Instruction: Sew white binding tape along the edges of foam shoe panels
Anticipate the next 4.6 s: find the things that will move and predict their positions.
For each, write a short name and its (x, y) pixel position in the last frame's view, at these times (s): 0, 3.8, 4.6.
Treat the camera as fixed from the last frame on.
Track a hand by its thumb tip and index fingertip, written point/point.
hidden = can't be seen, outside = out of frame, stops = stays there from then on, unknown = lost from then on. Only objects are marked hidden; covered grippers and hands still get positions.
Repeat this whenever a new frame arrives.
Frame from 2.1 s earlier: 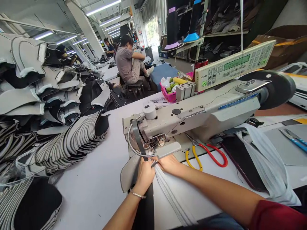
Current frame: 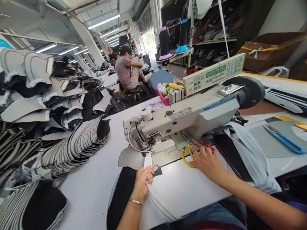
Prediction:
white binding tape: (153, 192) (205, 164) (205, 164)
gray and black foam shoe panel: (126, 180) (131, 166) (128, 176)
right hand: (191, 159)/(191, 151) (157, 162)/(154, 164) (157, 165)/(154, 165)

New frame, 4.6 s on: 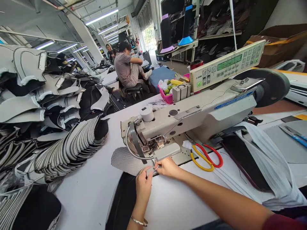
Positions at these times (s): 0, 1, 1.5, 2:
gray and black foam shoe panel: (127, 182) (126, 174) (122, 165) (121, 157)
left hand: (152, 172)/(152, 167) (150, 166)/(156, 164) (147, 161)/(151, 162) (145, 158)/(149, 159)
right hand: (159, 169)/(155, 169) (159, 163)/(157, 165) (160, 163)/(157, 164) unknown

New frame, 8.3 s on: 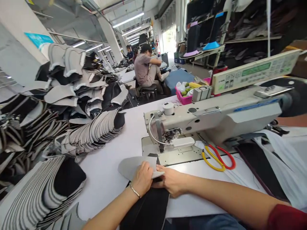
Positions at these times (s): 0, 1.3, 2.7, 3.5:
gray and black foam shoe panel: (145, 190) (150, 179) (156, 173) (153, 172)
left hand: (149, 176)/(152, 175) (156, 167)/(162, 164) (161, 153)/(164, 154) (165, 157)/(168, 156)

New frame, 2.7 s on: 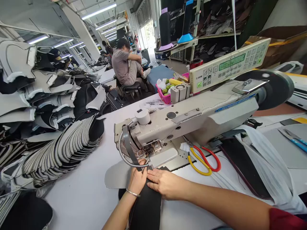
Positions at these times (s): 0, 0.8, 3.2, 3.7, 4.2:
white binding tape: (222, 183) (222, 183) (222, 183) (222, 183) (217, 176)
gray and black foam shoe panel: (139, 195) (136, 194) (117, 142) (112, 155) (97, 214)
left hand: (144, 167)/(148, 166) (149, 170)/(153, 168) unknown
right hand: (155, 190)/(147, 183) (153, 202)/(148, 194) (122, 173)/(121, 168) (124, 190)/(121, 179) (224, 182)/(221, 183)

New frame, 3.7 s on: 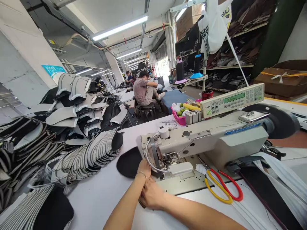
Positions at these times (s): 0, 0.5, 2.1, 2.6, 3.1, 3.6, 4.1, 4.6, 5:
white binding tape: (244, 211) (240, 206) (166, 206) (182, 218) (182, 220) (180, 221) (178, 216) (177, 216) (180, 222)
gray and black foam shoe panel: (133, 163) (124, 209) (127, 196) (119, 207) (138, 215) (138, 211) (137, 207) (138, 206) (140, 209)
left hand: (151, 165)/(153, 161) outside/(169, 216) (158, 189)/(173, 197) outside/(147, 194) (152, 199)/(159, 188) (156, 195)/(161, 187) (156, 196)/(159, 185) (158, 199)/(160, 186) (157, 200)/(164, 191)
right hand: (140, 202)/(138, 190) (249, 214)/(246, 216) (170, 215)/(173, 214) (167, 188)/(163, 190) (167, 191)/(168, 194) (167, 192)/(167, 195) (167, 191)/(166, 195) (168, 192)/(166, 194) (167, 192)/(164, 190)

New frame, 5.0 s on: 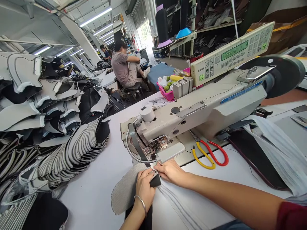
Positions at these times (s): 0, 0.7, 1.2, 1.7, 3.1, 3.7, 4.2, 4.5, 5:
red and yellow scissors: (204, 149) (204, 149) (204, 149) (204, 149) (198, 181) (176, 171) (193, 164) (201, 145) (200, 147)
white binding tape: (174, 199) (176, 194) (176, 195) (186, 198) (161, 203) (161, 211) (180, 154) (233, 195) (233, 195)
gray and black foam shoe panel: (133, 198) (140, 190) (140, 189) (141, 190) (136, 190) (134, 202) (136, 195) (135, 193) (133, 189)
left hand: (151, 183)/(157, 172) (155, 169)/(160, 165) (155, 170)/(161, 163) (153, 177)/(157, 164) (155, 175)/(157, 177) (158, 182)/(162, 184) (181, 156)/(182, 152) (162, 191)/(163, 184) (151, 172)/(152, 167)
right hand: (160, 172)/(157, 171) (159, 164)/(158, 163) (162, 166)/(160, 166) (169, 173)/(167, 170) (205, 195)/(185, 186) (177, 177)/(171, 180) (198, 170)/(187, 155) (194, 156)/(188, 154) (161, 164)/(159, 165)

